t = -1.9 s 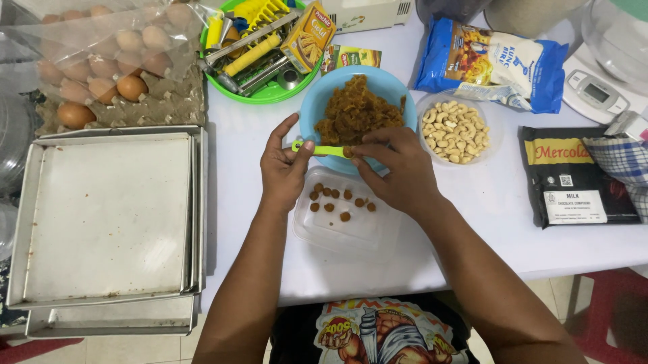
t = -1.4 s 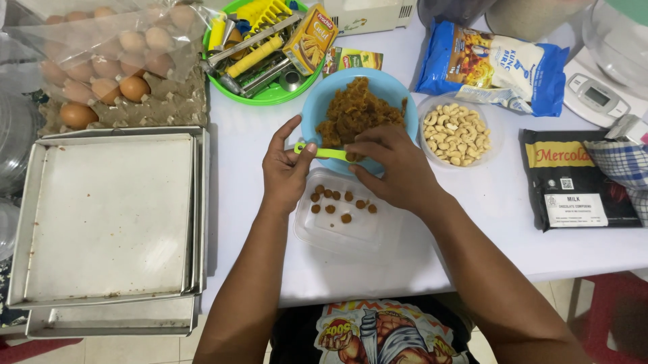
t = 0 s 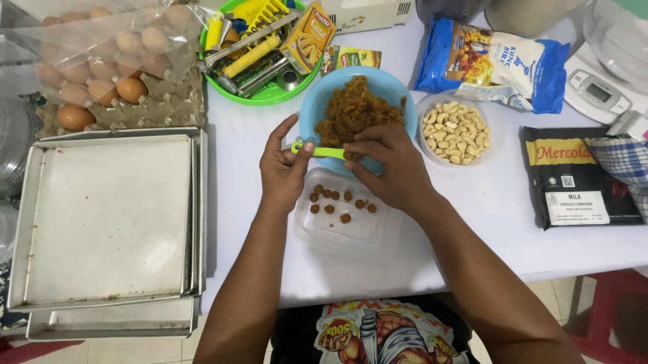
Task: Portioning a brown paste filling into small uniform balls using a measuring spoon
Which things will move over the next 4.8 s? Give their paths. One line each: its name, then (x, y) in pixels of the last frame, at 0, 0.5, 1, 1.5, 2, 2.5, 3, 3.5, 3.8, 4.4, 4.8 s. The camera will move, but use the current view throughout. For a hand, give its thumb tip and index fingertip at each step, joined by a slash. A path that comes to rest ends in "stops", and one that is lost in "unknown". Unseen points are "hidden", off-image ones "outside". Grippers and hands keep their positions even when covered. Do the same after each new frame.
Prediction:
right hand: (349, 160)/(347, 147) (351, 161)/(349, 152) (350, 161)/(344, 151) (344, 156)/(345, 155) (359, 161)/(353, 163) (349, 159)/(355, 154) (360, 163)/(353, 162) (357, 168)/(351, 156) (354, 167)/(354, 156) (357, 159)/(351, 154) (357, 169)/(355, 163)

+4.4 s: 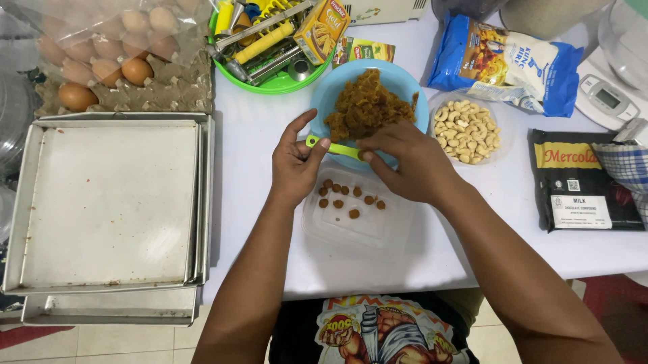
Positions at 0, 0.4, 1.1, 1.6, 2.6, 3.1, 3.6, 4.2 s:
small brown paste ball: (363, 155) (365, 157) (378, 157) (394, 135) (392, 137) hidden hidden hidden
clear rectangular plastic container: (348, 209) (348, 209) (348, 209) (348, 209) (348, 209) (349, 205) (360, 198) (360, 198)
right hand: (367, 153)/(361, 148) (366, 164)/(364, 157) (393, 156)/(376, 145) (405, 122)/(389, 134) (391, 146)/(395, 128) (389, 159)/(385, 148) (388, 147)/(391, 135) (411, 159)/(397, 151)

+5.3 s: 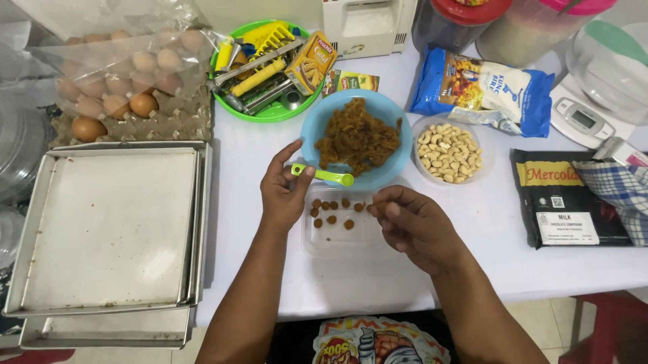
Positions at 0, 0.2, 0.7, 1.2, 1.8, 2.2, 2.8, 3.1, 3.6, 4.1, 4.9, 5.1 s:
lime green measuring spoon: (323, 175) (325, 177) (325, 178) (326, 182) (332, 200) (331, 200) (332, 200) (332, 200) (330, 199) (313, 170) (333, 173) (336, 172)
small brown paste ball: (372, 209) (374, 210) (372, 206) (374, 208) (374, 204) (373, 210) (373, 212) (373, 210) (378, 227) stops
left hand: (309, 170)/(297, 144) (311, 171)/(299, 144) (311, 173)/(300, 145) (312, 177)/(303, 151) (318, 197)/(316, 179) (318, 198)/(316, 181) (319, 196)/(317, 179) (318, 196)/(316, 178) (318, 195)/(312, 176) (307, 181)/(308, 168) (315, 185)/(329, 182) (331, 177)/(343, 163)
right hand: (389, 207)/(376, 200) (395, 201)/(380, 200) (379, 207)/(373, 193) (381, 198)/(374, 200) (374, 205)/(368, 190) (380, 200)/(372, 205) (366, 222)/(372, 208) (368, 220)/(369, 203) (378, 229)/(377, 211) (423, 193)/(421, 183) stops

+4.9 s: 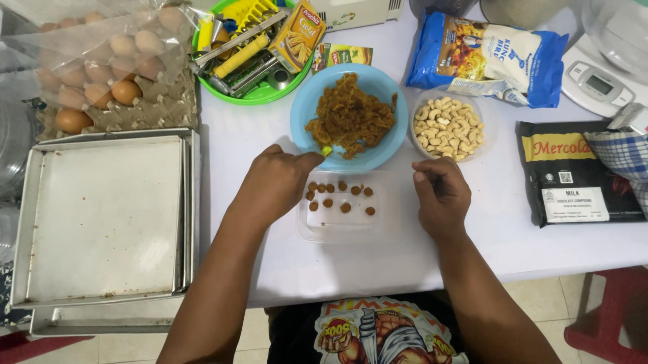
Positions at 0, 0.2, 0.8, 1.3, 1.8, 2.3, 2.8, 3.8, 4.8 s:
lime green measuring spoon: (322, 153) (324, 152) (319, 169) (317, 169) (316, 166) (327, 176) (330, 178) (339, 162) (366, 178)
small brown paste portion: hidden (345, 156) (347, 173) (344, 172) (343, 162) (359, 166) (359, 161) (368, 144) hidden
left hand: (303, 167)/(318, 163) (319, 157)/(330, 142) (311, 175)/(313, 157) (312, 171)/(312, 150) (305, 171)/(304, 152) (325, 181)/(320, 167) (328, 184)/(325, 174) (329, 245)/(267, 280) (297, 83)/(320, 55)
right hand: (419, 169)/(416, 165) (422, 169)/(419, 163) (356, 190)/(351, 153) (354, 180)/(351, 163) (372, 145)/(354, 130) (350, 175)/(360, 156) (358, 169)/(364, 147) (359, 149)/(360, 139) (388, 161)/(387, 149)

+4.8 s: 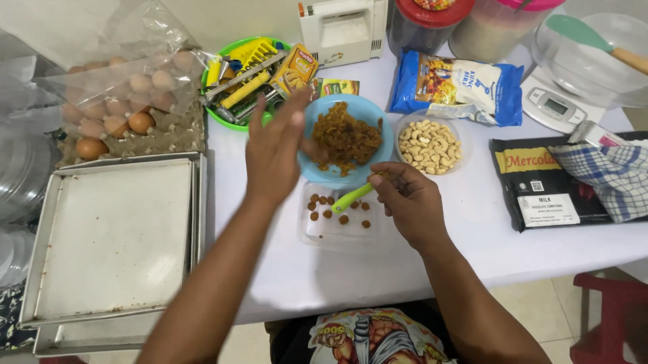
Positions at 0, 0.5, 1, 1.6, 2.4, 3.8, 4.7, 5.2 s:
lime green measuring spoon: (357, 194) (348, 200) (344, 190) (327, 202) (314, 209) stops
small brown paste portion: hidden hidden hidden (346, 186) (334, 193) stops
left hand: (296, 114)/(314, 92) (288, 44)/(294, 75) (340, 206)/(340, 184) (324, 205)/(329, 203) (316, 212)/(323, 210) (315, 211)/(316, 220) stops
right hand: (375, 178)/(374, 169) (368, 183)/(367, 173) (356, 179)/(358, 165) (349, 202)/(353, 174) (335, 198)/(335, 181) (337, 201)/(333, 186) (338, 192)/(334, 184) (342, 195)/(330, 184)

